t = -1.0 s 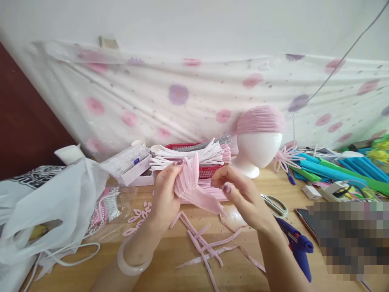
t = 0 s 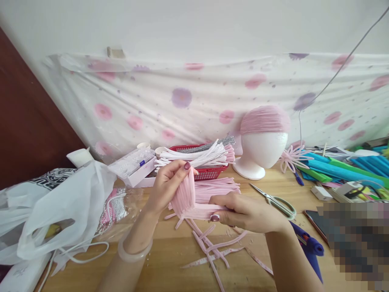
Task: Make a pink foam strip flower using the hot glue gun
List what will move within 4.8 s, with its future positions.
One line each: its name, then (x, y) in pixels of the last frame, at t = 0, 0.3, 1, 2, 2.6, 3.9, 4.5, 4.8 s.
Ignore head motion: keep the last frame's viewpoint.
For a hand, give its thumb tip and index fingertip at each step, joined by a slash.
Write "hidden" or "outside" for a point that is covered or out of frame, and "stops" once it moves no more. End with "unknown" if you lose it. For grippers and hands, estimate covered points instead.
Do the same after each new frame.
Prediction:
pink looped strip flower piece: (189, 200) (193, 204) (195, 206) (202, 183) (196, 189) (189, 190) (201, 211) (204, 213)
left hand: (191, 162)/(196, 174) (197, 165)/(201, 177) (203, 170)/(207, 172) (190, 172)/(187, 151) (207, 204)/(193, 144) unknown
right hand: (212, 216)/(222, 221) (209, 220)/(216, 228) (213, 217)/(218, 229) (217, 202)/(224, 212) (239, 217)/(218, 217) (205, 197)/(210, 213) (222, 175)/(223, 197) (211, 187)/(225, 203)

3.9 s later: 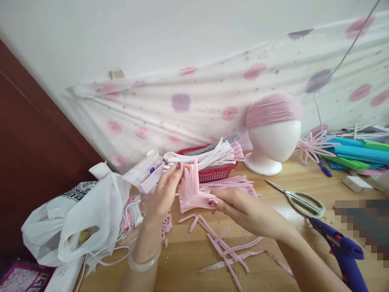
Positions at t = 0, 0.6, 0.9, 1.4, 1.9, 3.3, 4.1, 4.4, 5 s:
pink looped strip flower piece: (193, 193) (205, 214) (208, 215) (206, 215) (206, 215) (190, 191) (195, 201) (196, 216) (200, 216)
right hand: (209, 199)/(217, 215) (222, 176)/(228, 198) (213, 189)/(230, 204) (213, 188)/(222, 205) (214, 187)/(226, 205) (207, 200)/(210, 208) (222, 216)/(238, 227) (219, 220)/(241, 230) (217, 217)/(236, 229)

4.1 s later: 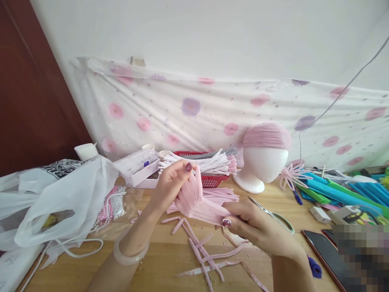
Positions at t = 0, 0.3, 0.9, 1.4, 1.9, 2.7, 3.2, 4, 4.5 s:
pink looped strip flower piece: (196, 200) (195, 214) (199, 215) (201, 199) (211, 215) (220, 198) (223, 199) (224, 212) (220, 221)
left hand: (192, 162)/(196, 176) (208, 174)/(200, 192) (207, 170)/(212, 189) (205, 190)/(207, 177) (216, 200)/(214, 190) (203, 186)/(213, 176) (210, 184)/(208, 177) (220, 190)/(215, 185) (223, 199)/(217, 202)
right hand: (220, 218)/(231, 231) (217, 222)/(234, 234) (216, 219)/(230, 233) (226, 199)/(210, 201) (219, 198)/(235, 214) (233, 183)/(245, 201) (238, 182)/(250, 202) (235, 191)/(244, 208) (227, 194)/(240, 212)

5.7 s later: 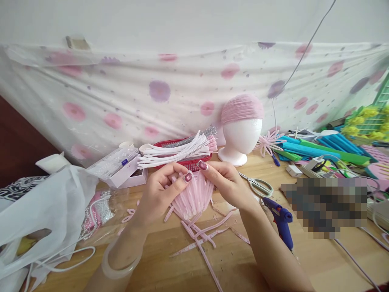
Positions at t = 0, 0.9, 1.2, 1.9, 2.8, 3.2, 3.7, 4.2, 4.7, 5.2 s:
pink looped strip flower piece: (193, 195) (197, 199) (197, 199) (197, 215) (196, 210) (200, 194) (202, 198) (199, 197) (187, 182) (160, 182)
left hand: (190, 174)/(188, 179) (195, 177)/(193, 181) (196, 177)/(194, 182) (197, 177)/(197, 182) (190, 170)/(185, 173) (187, 174)/(184, 167) (189, 170)/(192, 177) (189, 175)/(188, 183) (174, 164)/(173, 170) (139, 162)/(143, 166)
right hand: (199, 165)/(217, 180) (211, 160)/(211, 187) (209, 161)/(213, 188) (194, 184)/(208, 199) (196, 182)/(212, 189) (200, 172)/(216, 181) (199, 174)/(215, 184) (199, 173)/(213, 184) (213, 150)/(221, 164) (226, 161)/(225, 171)

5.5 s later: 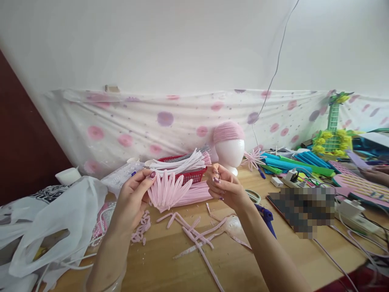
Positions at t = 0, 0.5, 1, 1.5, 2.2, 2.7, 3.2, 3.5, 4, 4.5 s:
pink looped strip flower piece: (167, 191) (176, 247) outside (197, 282) (200, 240) (200, 241) (201, 244) (201, 246) (200, 242) (190, 234)
left hand: (159, 175)/(157, 177) (165, 228)/(162, 227) outside (181, 267)/(177, 270) (187, 228)/(189, 234) (193, 223)/(193, 235) (192, 223)/(191, 233) (193, 223)/(191, 234) (191, 221)/(190, 234) (179, 214)/(179, 228)
right hand: (214, 181)/(217, 176) (239, 236)/(225, 205) (245, 276)/(226, 245) (231, 247)/(223, 240) (212, 255)/(215, 269) (198, 221)/(213, 235) (196, 222)/(211, 233) (196, 223)/(210, 234) (199, 213)/(209, 232) (211, 209)/(207, 231)

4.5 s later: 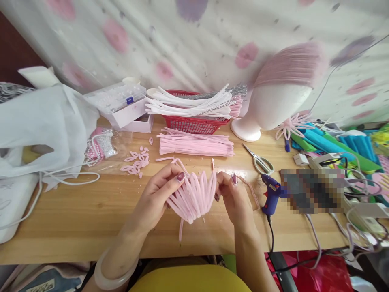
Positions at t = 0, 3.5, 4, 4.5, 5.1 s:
pink looped strip flower piece: (193, 197) (181, 200) stops
blue hot glue gun: (273, 191) (239, 210) (239, 210) (241, 218) (238, 221)
left hand: (184, 173)/(180, 187) (180, 173)/(180, 183) (182, 175)/(181, 185) (178, 173)/(178, 183) (176, 174)/(176, 184)
right hand: (231, 178)/(213, 196) (238, 214)/(233, 227) (240, 213)/(227, 226) (242, 225)/(234, 236) (241, 229)/(233, 238)

